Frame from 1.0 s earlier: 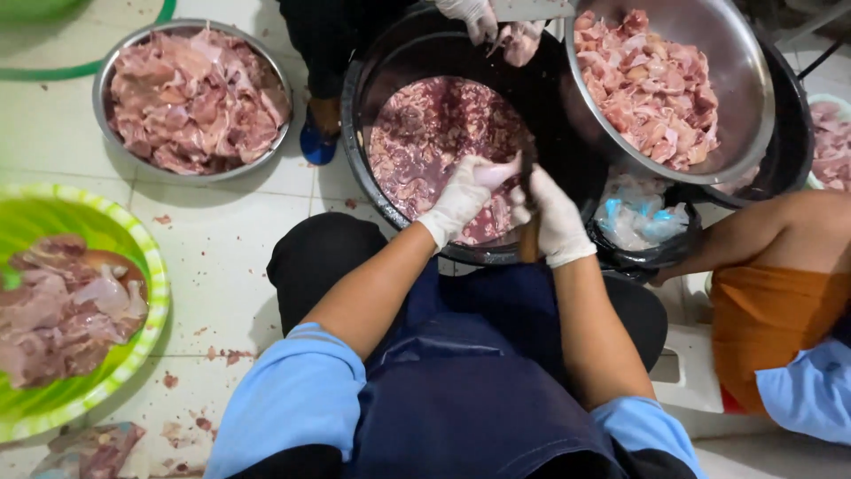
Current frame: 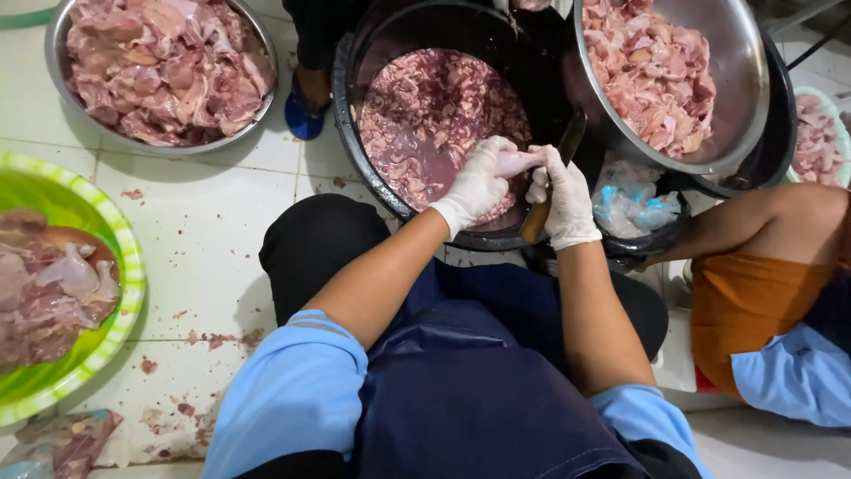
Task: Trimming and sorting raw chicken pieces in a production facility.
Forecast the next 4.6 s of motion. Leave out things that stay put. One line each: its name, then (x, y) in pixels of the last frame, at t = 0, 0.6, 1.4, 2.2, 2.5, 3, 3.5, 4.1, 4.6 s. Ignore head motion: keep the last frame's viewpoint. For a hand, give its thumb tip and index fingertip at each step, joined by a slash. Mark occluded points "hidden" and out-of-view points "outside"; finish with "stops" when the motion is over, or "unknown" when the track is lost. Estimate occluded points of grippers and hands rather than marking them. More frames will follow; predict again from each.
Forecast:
raw chicken drumstick: (516, 162) (522, 160) (519, 150) (519, 147) (516, 146) (515, 147) (519, 161) (523, 155) (514, 143)
knife with wooden handle: (555, 177) (569, 173) (567, 197) (548, 186) (555, 191) (544, 192) (548, 196) (552, 206) (540, 200)
left hand: (504, 182)/(518, 149) (533, 163)/(515, 137) (508, 160)/(499, 145) (502, 139)/(498, 144) (500, 140)/(498, 145) (500, 163)/(499, 147) (506, 171)/(513, 125) (512, 151)/(512, 129) (498, 163)/(491, 143)
right hand: (544, 144)/(534, 147) (550, 161)/(558, 140) (582, 161)/(567, 145) (552, 164)/(549, 147) (562, 164)/(557, 149) (542, 170)/(549, 143) (540, 167)/(533, 159) (576, 163)/(566, 148) (560, 168)/(552, 148)

